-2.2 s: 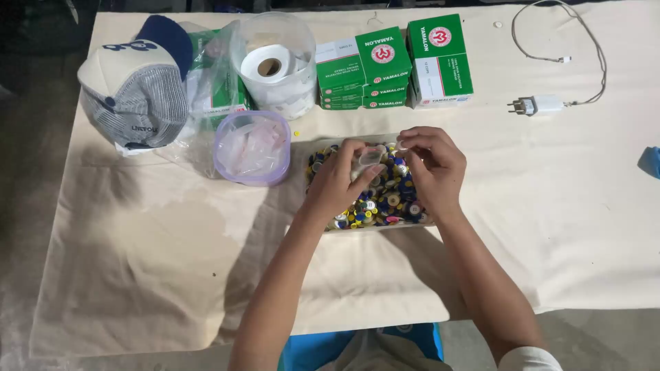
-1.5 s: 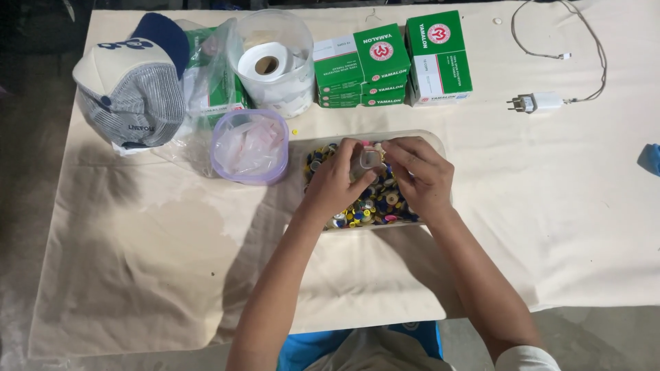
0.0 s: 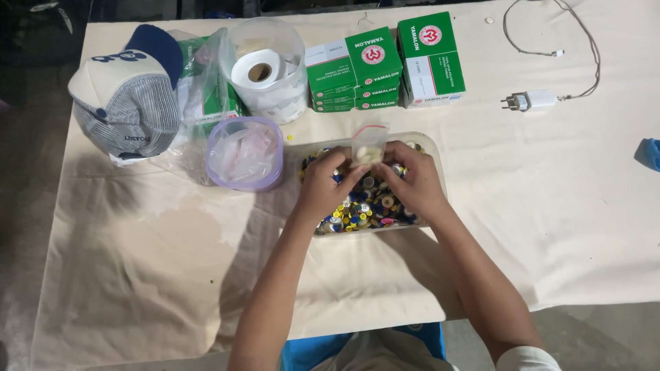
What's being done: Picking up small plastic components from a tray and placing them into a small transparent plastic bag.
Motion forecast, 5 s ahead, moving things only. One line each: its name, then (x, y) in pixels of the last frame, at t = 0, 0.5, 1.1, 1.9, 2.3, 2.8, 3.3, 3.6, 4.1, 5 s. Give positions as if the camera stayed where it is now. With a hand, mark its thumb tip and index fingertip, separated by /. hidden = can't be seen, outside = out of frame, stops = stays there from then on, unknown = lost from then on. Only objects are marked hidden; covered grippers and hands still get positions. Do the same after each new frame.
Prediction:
small clear zip bag with red seal: (368, 147) (361, 176) (362, 169) (345, 150) (335, 139) (340, 147) (337, 146) (345, 147) (338, 146) (351, 163)
left hand: (366, 168)/(356, 161) (363, 172)/(360, 157) (362, 175)/(365, 162) (350, 158)/(341, 147) (347, 150)/(335, 146) (346, 156)/(338, 144) (340, 157)/(336, 141) (350, 157)/(340, 148) (343, 156)/(338, 137) (369, 167)/(356, 152)
right hand: (377, 166)/(374, 152) (381, 173)/(374, 159) (382, 176)/(371, 152) (370, 181)/(377, 150) (367, 186)/(360, 169) (369, 170)/(371, 162) (360, 189)/(350, 178) (364, 185)/(356, 176) (368, 184)/(360, 177) (392, 161)/(385, 143)

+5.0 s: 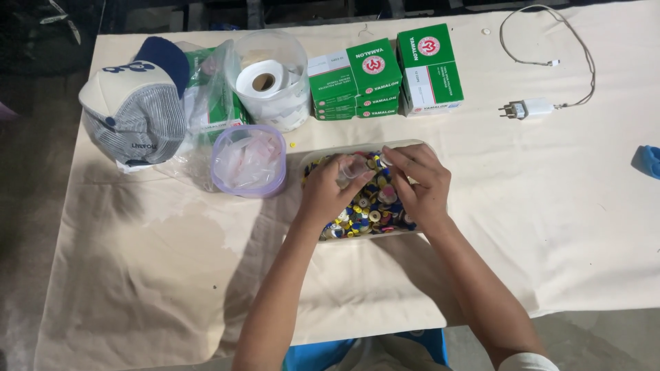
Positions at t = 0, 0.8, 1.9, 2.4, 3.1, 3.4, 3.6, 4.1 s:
small clear zip bag with red seal: (353, 170) (359, 178) (356, 158) (365, 155) (363, 157) (362, 155) (378, 178) (371, 170)
left hand: (371, 174)/(357, 159) (369, 188)/(360, 165) (358, 169)/(354, 164) (369, 181)/(358, 165) (370, 177)/(364, 164) (366, 174)/(363, 159) (368, 184)/(362, 164) (364, 183)/(360, 166)
right hand: (393, 168)/(386, 150) (376, 179)/(371, 155) (367, 182)/(370, 163) (376, 181)/(378, 172) (374, 182)/(373, 164) (375, 182)/(372, 156) (380, 180)/(376, 164) (374, 180)/(372, 164)

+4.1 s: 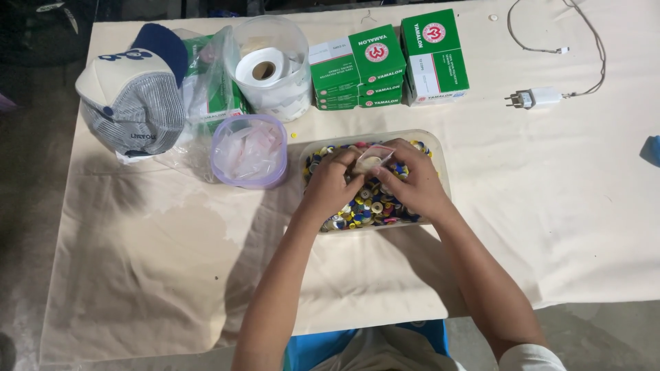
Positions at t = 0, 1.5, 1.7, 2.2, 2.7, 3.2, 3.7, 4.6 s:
small clear zip bag with red seal: (372, 161) (369, 158) (363, 158) (370, 154) (365, 145) (364, 149) (371, 154) (326, 130)
left hand: (365, 175)/(361, 157) (374, 174)/(360, 153) (369, 168)/(359, 152) (380, 175)/(369, 157) (363, 160)/(354, 159) (365, 165)/(354, 158) (371, 165)/(357, 156) (337, 143)/(330, 136)
right hand: (375, 172)/(374, 156) (377, 176)/(373, 154) (371, 174)/(373, 150) (377, 173)/(380, 154) (377, 166)/(376, 150) (375, 167)/(375, 157) (377, 172)/(378, 155) (375, 180)/(364, 165)

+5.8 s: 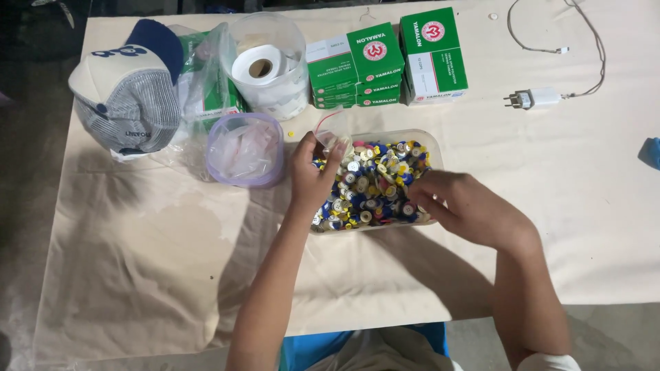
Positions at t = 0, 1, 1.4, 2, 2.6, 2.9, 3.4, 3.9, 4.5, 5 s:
small clear zip bag with red seal: (332, 133) (343, 136) (347, 136) (348, 135) (348, 136) (348, 136) (347, 135) stops
right hand: (422, 201)/(417, 199) (371, 229)/(369, 228) (362, 222)/(377, 182) (348, 228)/(360, 208) (370, 208)/(377, 172) (354, 241)/(364, 211) (348, 233)/(373, 174) (379, 204)/(391, 169) (370, 190)/(363, 167) (370, 164)/(376, 161)

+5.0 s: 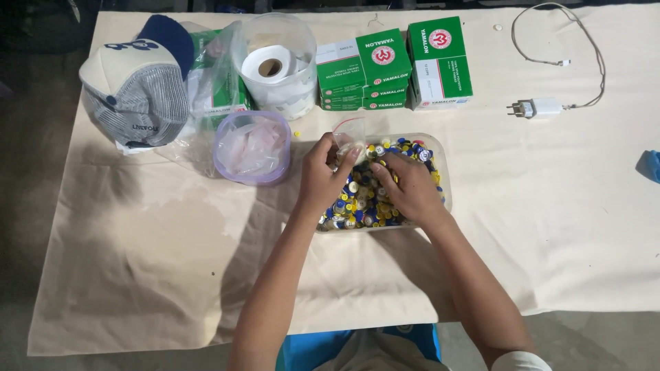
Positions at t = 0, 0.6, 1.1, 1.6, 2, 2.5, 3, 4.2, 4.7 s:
small clear zip bag with red seal: (350, 138) (348, 139) (337, 135) (332, 132) (321, 127) (323, 126) (318, 128) (322, 125) (334, 132)
left hand: (357, 150)/(350, 144) (355, 149)/(346, 141) (347, 144)/(339, 139) (346, 142)/(338, 139) (334, 138)/(328, 133) (336, 139)/(327, 132) (330, 136)/(323, 136) (336, 136)/(326, 135) (346, 143)/(334, 141)
right hand: (375, 167)/(381, 164) (363, 196)/(364, 173) (375, 184)/(365, 168) (379, 181)/(374, 164) (348, 171)/(347, 153) (370, 206)/(372, 167) (355, 181)/(345, 157) (373, 172)/(359, 144) (389, 163)/(382, 158)

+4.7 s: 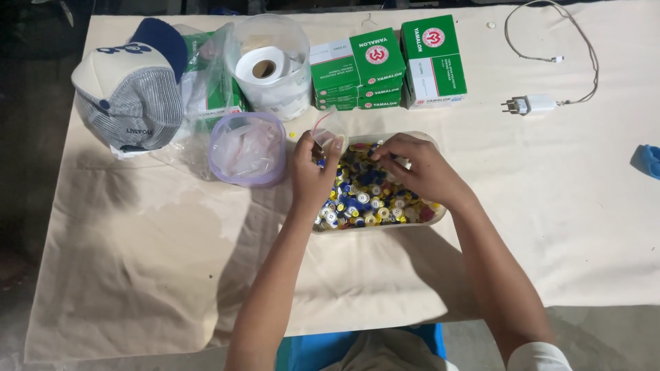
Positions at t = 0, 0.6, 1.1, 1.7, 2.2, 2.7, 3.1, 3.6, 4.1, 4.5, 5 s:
small clear zip bag with red seal: (329, 132) (349, 154) (355, 157) (352, 158) (353, 161) (359, 166) (354, 176) (360, 168) (365, 162) (359, 157) (341, 141)
left hand: (342, 142)/(329, 140) (345, 164)/(341, 152) (373, 169)/(354, 136) (365, 163)/(349, 139) (367, 164)/(351, 148) (368, 175)/(361, 146) (374, 176)/(351, 169) (379, 188)/(369, 158) (375, 177)/(363, 159) (363, 167)/(348, 160) (352, 152)/(344, 141)
right hand: (384, 161)/(377, 157) (386, 166)/(378, 153) (383, 174)/(376, 163) (385, 180)/(374, 169) (392, 159)/(397, 149) (374, 168)/(379, 157) (359, 204)/(363, 167) (373, 188)/(376, 172) (378, 182)/(385, 178) (364, 187)/(372, 156) (371, 176)/(364, 166)

